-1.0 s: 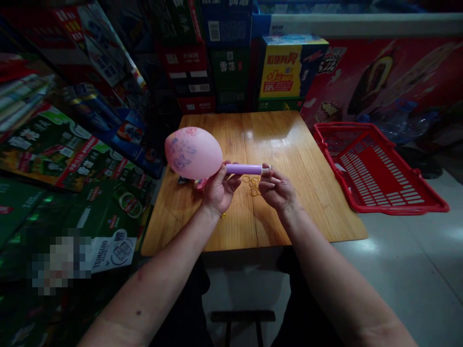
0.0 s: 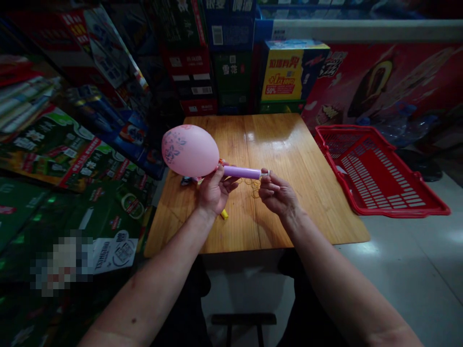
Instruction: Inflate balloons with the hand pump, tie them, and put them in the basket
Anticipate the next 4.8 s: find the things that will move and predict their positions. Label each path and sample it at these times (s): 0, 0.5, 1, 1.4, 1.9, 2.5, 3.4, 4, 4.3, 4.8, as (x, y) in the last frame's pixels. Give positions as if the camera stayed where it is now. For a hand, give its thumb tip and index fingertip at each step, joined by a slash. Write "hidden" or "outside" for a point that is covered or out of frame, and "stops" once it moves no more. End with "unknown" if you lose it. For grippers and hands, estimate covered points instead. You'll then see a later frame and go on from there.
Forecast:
pink patterned balloon: (190, 151) (192, 156) (189, 158) (191, 155) (190, 152) (187, 155) (170, 148) (192, 152) (170, 142) (186, 161)
purple hand pump: (242, 173) (243, 173) (245, 173) (245, 174) (246, 175) (241, 176) (229, 168) (244, 179) (271, 170) (272, 174)
left hand: (224, 167)/(229, 165) (228, 168)/(230, 166) (228, 169)/(231, 166) (224, 167)/(227, 163) (225, 167)/(228, 164) (225, 170)/(229, 166) (212, 163)/(217, 161) (222, 168)/(226, 165) (197, 160)/(202, 158) (219, 176)/(224, 174)
right hand: (266, 174)/(265, 172) (266, 175)/(266, 173) (267, 175)/(267, 172) (271, 174)/(272, 171) (269, 176)/(271, 173) (263, 178)/(264, 176) (275, 174)/(276, 172) (258, 180)/(258, 187) (275, 172)/(279, 174) (237, 194)/(234, 184)

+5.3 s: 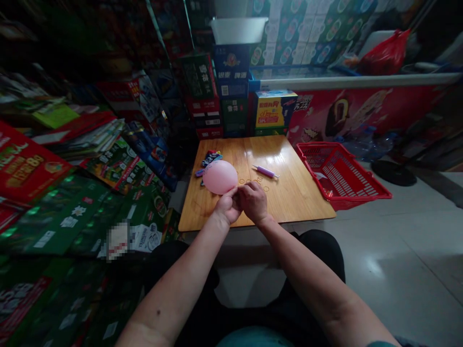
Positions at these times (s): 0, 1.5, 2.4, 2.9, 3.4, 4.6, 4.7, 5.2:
pink patterned balloon: (220, 177) (210, 200) (215, 207) (222, 208) (239, 219) (231, 220) (230, 221) (225, 228)
purple hand pump: (265, 173) (273, 160) (234, 184) stops
yellow rubber band: hidden (265, 188) (265, 188) (265, 187) (244, 189) (234, 197) (234, 196) (235, 204)
left hand: (239, 188)/(240, 188) (216, 181)/(217, 182) (213, 185)/(214, 187) (223, 186)/(223, 188) (243, 192)/(243, 194) (233, 196)/(231, 191) (233, 196)/(231, 193) (235, 203)/(238, 203)
right hand: (240, 190)/(238, 192) (274, 163)/(277, 159) (238, 188)/(242, 192) (266, 185)/(267, 186) (245, 187)/(247, 188) (235, 203)/(241, 204) (236, 203)/(242, 203) (234, 198)/(238, 199)

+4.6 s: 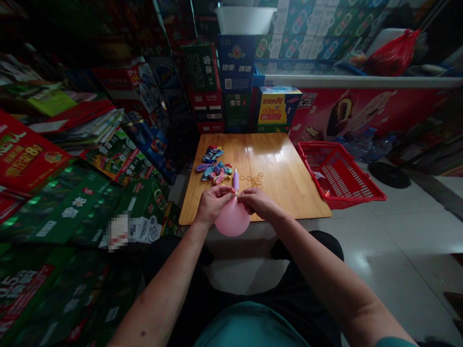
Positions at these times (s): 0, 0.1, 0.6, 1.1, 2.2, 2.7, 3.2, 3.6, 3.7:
pink patterned balloon: (232, 217) (232, 218) (226, 225) (227, 221) (226, 227) (220, 228) (224, 229) (228, 226) (231, 214)
yellow rubber band: (236, 195) (236, 194) (237, 202) hidden (235, 204) (234, 206) (231, 204) (240, 195) (242, 192)
left hand: (236, 194)/(233, 188) (235, 194)/(233, 191) (237, 201)/(239, 201) (233, 194)/(233, 192) (233, 201)/(234, 199) (233, 204)/(236, 202) (232, 201)/(232, 201) (238, 197)/(238, 195) (239, 194)/(237, 188)
right hand: (237, 200)/(242, 202) (238, 201)/(243, 201) (236, 195)/(240, 197) (231, 195)/(235, 200) (234, 200)/(235, 200) (231, 199)/(232, 202) (229, 197)/(233, 202) (235, 201)/(235, 202) (244, 195)/(243, 196)

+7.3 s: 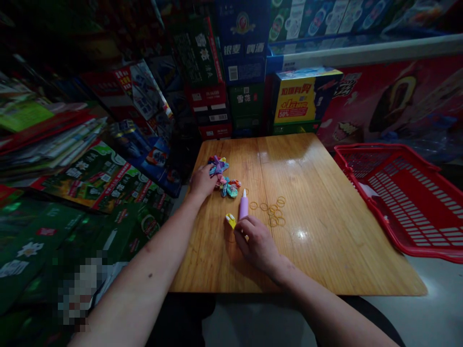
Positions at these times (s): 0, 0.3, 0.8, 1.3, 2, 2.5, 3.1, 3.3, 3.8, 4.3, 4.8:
purple hand pump: (244, 209) (244, 209) (244, 209) (244, 209) (243, 210) (249, 214) (248, 216) (247, 215) (250, 214) stops
yellow balloon: (231, 221) (239, 217) (245, 214) (240, 203) (225, 198) (215, 197) (219, 197) (222, 197) (224, 197) (228, 197) (227, 200)
right hand: (238, 231)/(236, 235) (246, 219)/(246, 222) (257, 214)/(257, 211) (249, 207)/(252, 206) (243, 219)/(248, 214) (254, 223)/(251, 217) (255, 225)/(251, 219) (255, 225)/(251, 219) (256, 221)/(252, 220) (257, 222)/(255, 225) (258, 220)/(254, 215)

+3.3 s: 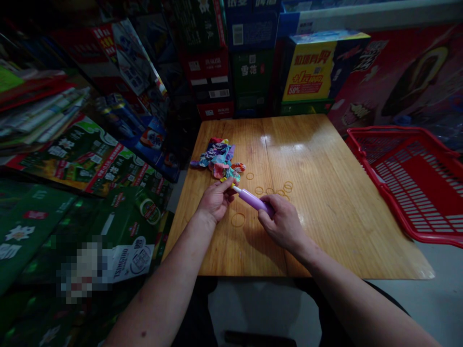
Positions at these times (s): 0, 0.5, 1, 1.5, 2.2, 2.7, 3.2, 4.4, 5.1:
purple hand pump: (253, 200) (256, 199) (258, 199) (261, 200) (263, 197) (241, 175) (251, 180) stops
yellow balloon: (227, 180) (230, 180) (235, 181) (234, 183) (236, 180) (209, 170) (217, 176) (205, 172) (210, 175)
left hand: (234, 178)/(234, 180) (236, 183)/(238, 181) (241, 187)/(244, 183) (244, 195)/(245, 185) (246, 188)/(250, 181) (222, 171)/(224, 165) (229, 174)/(231, 169) (232, 175)/(235, 168) (235, 175)/(238, 170)
right hand: (263, 210)/(259, 205) (265, 207)/(260, 205) (266, 208)/(264, 211) (267, 206)/(262, 200) (269, 200)/(265, 199) (293, 182)/(290, 182) (287, 185)/(288, 180) (274, 186)/(273, 182) (278, 184)/(278, 179)

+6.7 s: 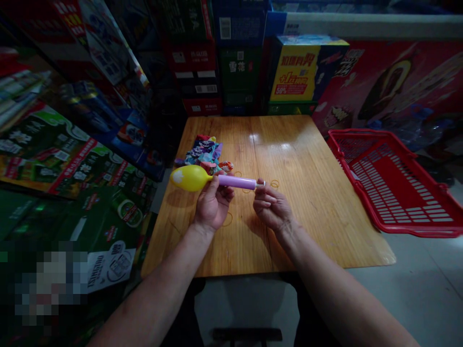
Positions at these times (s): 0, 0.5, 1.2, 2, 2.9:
yellow balloon: (190, 178) (182, 174) (188, 176) (184, 172) (186, 174)

